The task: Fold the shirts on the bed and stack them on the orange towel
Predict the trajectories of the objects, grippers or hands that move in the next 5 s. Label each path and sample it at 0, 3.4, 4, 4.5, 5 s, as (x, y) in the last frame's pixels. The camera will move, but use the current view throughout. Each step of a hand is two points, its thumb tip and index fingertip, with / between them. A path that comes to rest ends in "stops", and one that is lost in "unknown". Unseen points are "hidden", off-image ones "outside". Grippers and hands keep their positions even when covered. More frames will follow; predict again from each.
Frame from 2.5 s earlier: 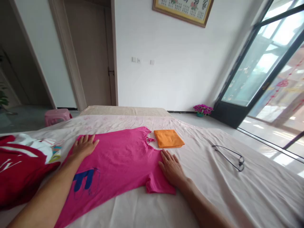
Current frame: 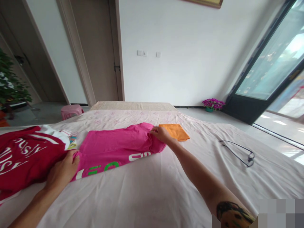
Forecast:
pink printed T-shirt: (119, 147) (126, 157) (126, 153) (129, 151) (126, 151)
left hand: (79, 156)/(77, 152) (97, 139)/(90, 140) (100, 136)/(96, 137) (95, 152)/(92, 153) (89, 158)/(91, 154)
right hand: (151, 132)/(151, 132) (160, 130)/(161, 127) (164, 125)/(164, 125) (169, 151)/(158, 149) (156, 134)/(156, 131)

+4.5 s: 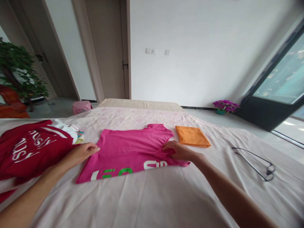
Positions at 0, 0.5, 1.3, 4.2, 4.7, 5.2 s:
left hand: (100, 148)/(97, 149) (94, 154)/(96, 151) (158, 161)/(156, 147) unknown
right hand: (175, 154)/(162, 152) (162, 135)/(162, 132) (167, 150)/(166, 141) (165, 157)/(163, 146) stops

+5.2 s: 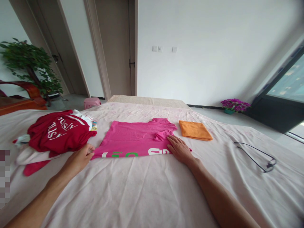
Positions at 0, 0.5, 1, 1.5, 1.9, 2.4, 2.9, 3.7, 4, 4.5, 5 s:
pink printed T-shirt: (135, 138) (135, 138) (135, 138) (135, 138) (135, 138) (135, 138) (135, 138) (133, 142) (135, 145) stops
left hand: (92, 153)/(92, 151) (93, 153)/(102, 149) (117, 154)/(118, 143) (124, 148)/(125, 142) (153, 151)/(157, 145) (163, 153)/(161, 143) (150, 141)/(152, 137) (113, 124)/(114, 123) (111, 137)/(114, 133) (105, 139)/(108, 139) (103, 143)/(107, 144)
right hand: (168, 145)/(167, 137) (168, 145)/(166, 138) (168, 145)/(167, 137) (170, 145)/(169, 138) (164, 136)/(161, 133) (159, 131)/(160, 130) unknown

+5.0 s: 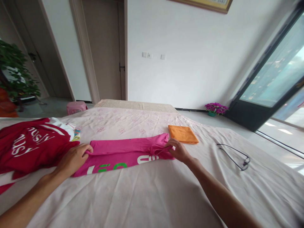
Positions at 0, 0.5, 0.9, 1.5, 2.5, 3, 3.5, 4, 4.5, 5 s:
left hand: (86, 155)/(91, 155) (123, 155)/(129, 154) (155, 158)/(161, 154) (155, 158)/(158, 149) (151, 138)/(150, 139) (149, 137)/(148, 137) (145, 137)/(145, 135) (144, 137)/(145, 134) (141, 135)/(143, 131) (145, 123)/(142, 118)
right hand: (171, 151)/(165, 150) (176, 140)/(173, 138) (167, 133)/(165, 129) (167, 141)/(167, 137) (177, 152)/(178, 154) (175, 148)/(173, 145) (174, 149)/(170, 141) (174, 152)/(169, 142) (172, 144)/(171, 148) (163, 139)/(163, 139)

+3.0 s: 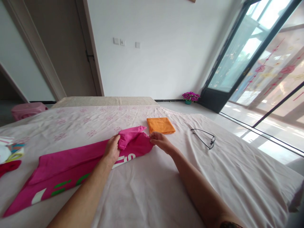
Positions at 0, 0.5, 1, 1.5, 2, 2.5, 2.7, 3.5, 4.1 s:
pink printed T-shirt: (90, 161) (90, 160) (89, 161) (89, 160) (100, 161) (89, 157) (89, 157) stops
left hand: (122, 135)/(122, 135) (118, 135)/(119, 134) (117, 136)/(118, 133) (114, 134)/(116, 130) (116, 120)/(113, 115) (132, 134)/(128, 136) (129, 133)/(126, 133) (124, 135)/(124, 132) unknown
right hand: (151, 142)/(149, 139) (150, 143)/(147, 135) (151, 145)/(145, 136) (148, 138)/(148, 142) (140, 134)/(139, 134) (142, 137)/(142, 136) (148, 142)/(149, 141) (140, 142)/(138, 139) (136, 149)/(134, 134)

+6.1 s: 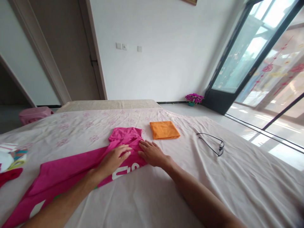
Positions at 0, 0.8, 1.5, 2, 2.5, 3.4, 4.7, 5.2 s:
pink printed T-shirt: (88, 165) (105, 168) (102, 168) (88, 162) (98, 166) (98, 171) (81, 174) (92, 169)
left hand: (128, 152)/(131, 148) (119, 125)/(117, 126) (124, 119)/(122, 119) (133, 134)/(132, 132) (143, 153)/(147, 153) (90, 168)/(100, 163) (31, 183)/(43, 179) (31, 193)/(43, 189)
right hand: (139, 151)/(138, 146) (139, 130)/(137, 127) (142, 130)/(141, 130) (143, 134)/(138, 133) (141, 136)/(140, 134) (149, 158)/(143, 160) (138, 162)/(131, 162) (140, 136)/(142, 135)

